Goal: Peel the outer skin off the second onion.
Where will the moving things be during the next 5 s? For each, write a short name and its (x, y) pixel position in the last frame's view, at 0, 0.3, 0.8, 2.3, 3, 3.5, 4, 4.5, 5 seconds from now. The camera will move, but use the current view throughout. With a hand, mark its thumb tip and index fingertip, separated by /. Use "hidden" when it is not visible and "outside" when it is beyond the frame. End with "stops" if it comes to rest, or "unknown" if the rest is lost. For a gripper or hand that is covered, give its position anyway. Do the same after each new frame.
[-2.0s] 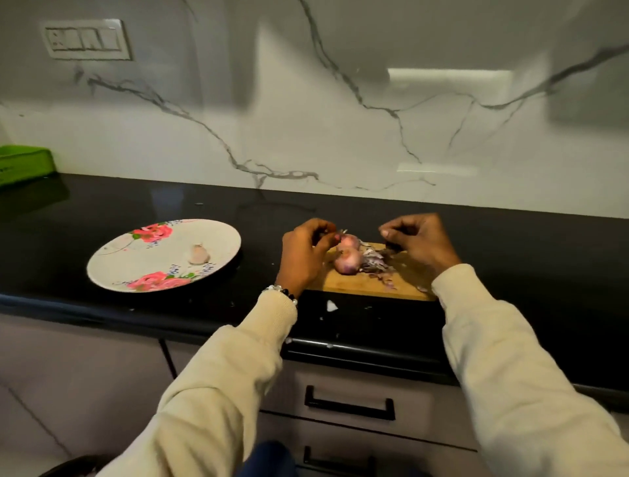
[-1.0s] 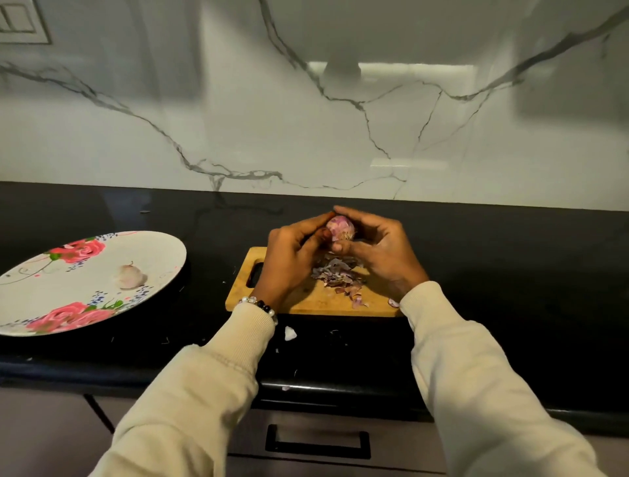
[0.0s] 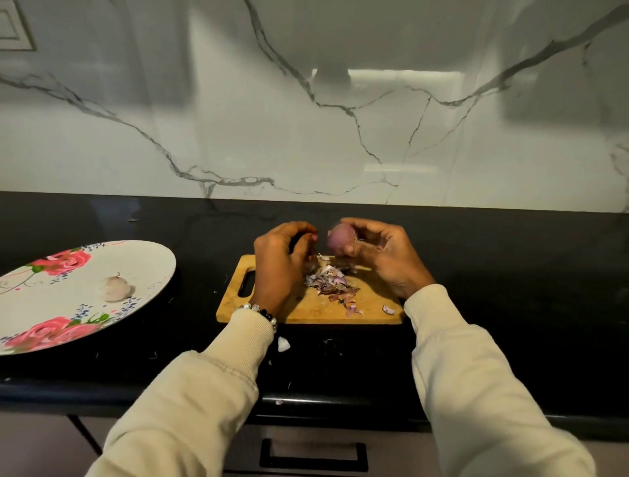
small red onion: (342, 238) (344, 240) (341, 249) (350, 232) (342, 243) (340, 245) (333, 250) (343, 242) (338, 251)
left hand: (307, 235)/(316, 230) (322, 239)/(326, 224) (325, 251)/(328, 243) (332, 244)/(329, 233) (321, 241)/(325, 234) (332, 247)/(333, 236) (316, 253)/(324, 243) (319, 238)/(323, 237) (324, 254)/(325, 236)
right hand: (343, 250)/(341, 223) (342, 259)/(341, 224) (339, 270)/(334, 235) (349, 242)/(351, 217) (341, 263)/(347, 233) (341, 266)/(344, 236) (333, 270)/(330, 233) (342, 263)/(341, 224) (339, 272)/(332, 234)

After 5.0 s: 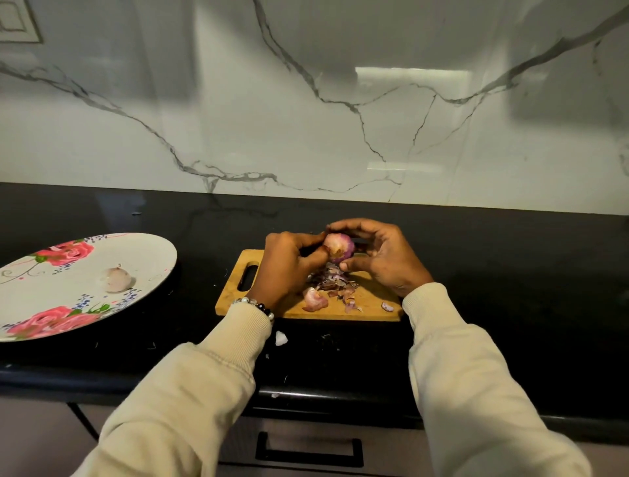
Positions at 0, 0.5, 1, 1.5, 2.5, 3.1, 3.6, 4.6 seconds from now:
small red onion: (338, 247) (340, 244) (339, 248) (337, 248) (336, 250) (343, 230) (342, 233) (338, 236)
left hand: (324, 249)/(325, 231) (312, 232)/(319, 224) (321, 248)/(325, 244) (316, 246)/(321, 243) (323, 252)/(328, 240) (310, 225)/(318, 241) (330, 236)/(324, 218) (330, 246)/(323, 242)
right hand: (338, 268)/(332, 229) (341, 264)/(336, 223) (340, 267)/(335, 229) (338, 268)/(334, 230) (344, 267)/(330, 232) (348, 253)/(343, 214) (354, 237)/(340, 222) (350, 233)/(334, 240)

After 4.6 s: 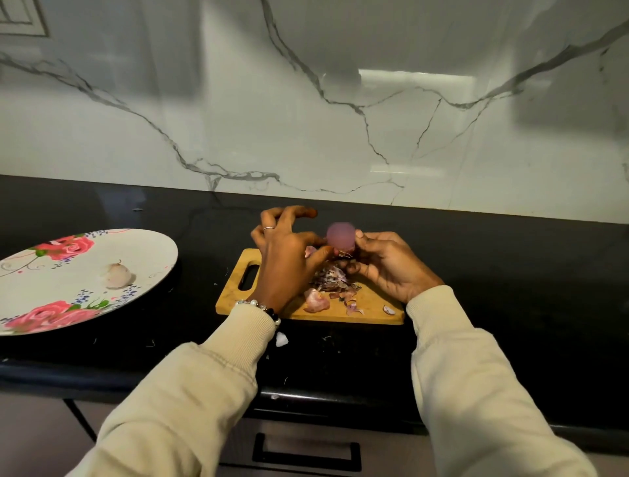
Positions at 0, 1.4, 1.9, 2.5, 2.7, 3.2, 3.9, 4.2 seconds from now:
small red onion: (341, 237) (346, 241) (355, 231) (343, 234) (351, 234) (355, 233) (336, 225) (334, 224)
left hand: (332, 247)/(326, 243) (328, 237)/(326, 232) (332, 237)/(330, 226) (329, 243)/(332, 237) (316, 234)/(318, 234) (315, 248)/(328, 225) (332, 227)/(324, 207) (328, 231)/(320, 202)
right hand: (353, 234)/(337, 241) (350, 229)/(341, 241) (361, 223)/(352, 227) (351, 224)/(337, 230) (361, 222)/(338, 238) (363, 221)/(340, 238) (359, 214)/(345, 221) (342, 236)/(342, 213)

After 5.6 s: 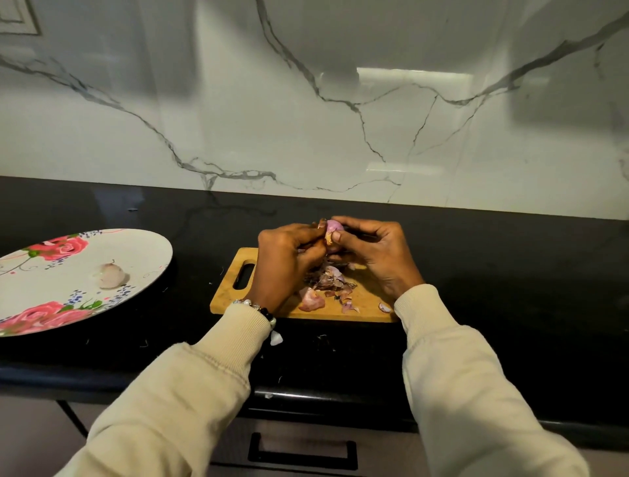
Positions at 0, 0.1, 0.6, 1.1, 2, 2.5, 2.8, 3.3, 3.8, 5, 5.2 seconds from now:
small red onion: (333, 233) (333, 233) (333, 234) (333, 232) (332, 227) (333, 225) (332, 224) (363, 208) (345, 222) (332, 236) (331, 235)
left hand: (327, 239)/(326, 220) (327, 239)/(324, 219) (322, 235)/(322, 221) (323, 239)/(324, 224) (314, 230)/(312, 223) (329, 235)/(325, 214) (305, 222)/(309, 214) (301, 216)/(301, 240) (317, 223)/(309, 221) (320, 234)/(313, 232) (312, 228)/(309, 229)
right hand: (336, 236)/(333, 222) (335, 235)/(333, 222) (336, 234)/(334, 224) (339, 231)/(337, 221) (338, 226)/(336, 218) (339, 224)/(335, 215) (339, 222)/(338, 213) (375, 206)/(373, 205) (353, 216)/(348, 214) (334, 230)/(329, 226) (335, 229)/(331, 223)

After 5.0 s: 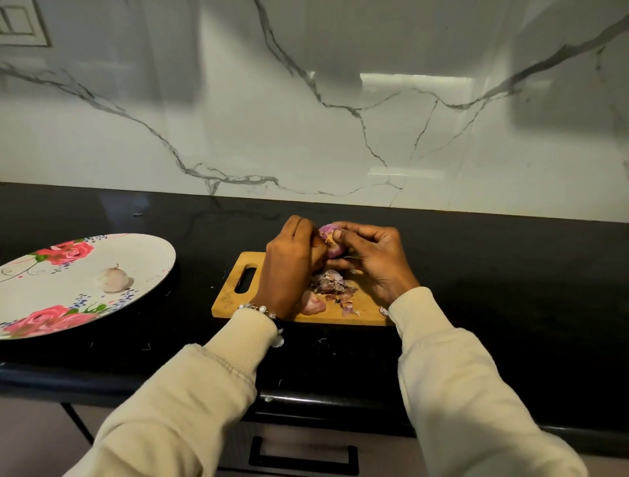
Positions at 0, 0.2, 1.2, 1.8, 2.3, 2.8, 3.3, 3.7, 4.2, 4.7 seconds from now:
small red onion: (332, 240) (331, 239) (351, 219) (342, 226) (333, 240) (333, 248) (332, 249) (332, 247) (334, 245) (335, 250)
left hand: (321, 237)/(313, 236) (313, 232)/(309, 233) (280, 226)/(288, 225) (308, 222)/(314, 220) (319, 232)/(325, 221) (310, 285)/(318, 243) (311, 280)/(316, 246) (323, 249)/(315, 241) (320, 256)/(323, 234) (317, 274)/(320, 242)
right hand: (334, 234)/(330, 229) (335, 233)/(331, 227) (361, 216)/(355, 210) (352, 221)/(346, 216) (336, 232)/(329, 222) (333, 246)/(329, 233) stops

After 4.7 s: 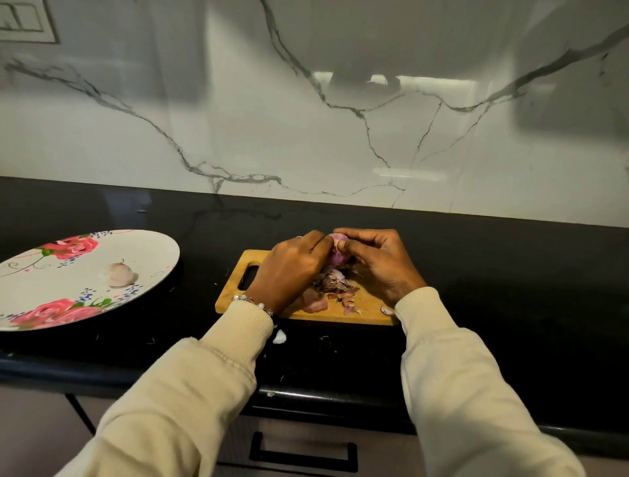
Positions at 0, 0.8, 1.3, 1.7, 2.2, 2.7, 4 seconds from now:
small red onion: (338, 249) (335, 237) (338, 241) (336, 236) (346, 228) (358, 227) (339, 248)
left hand: (320, 273)/(324, 241) (310, 225)/(313, 226) (321, 231)/(323, 225) (303, 225)/(311, 230) (302, 220)/(316, 226) (308, 231)/(316, 222) (330, 246)/(328, 242)
right hand: (338, 244)/(333, 235) (337, 235)/(336, 226) (338, 238)/(335, 227) (341, 234)/(338, 220) (357, 229)/(346, 214) (365, 219)/(357, 211) (337, 240)/(334, 233)

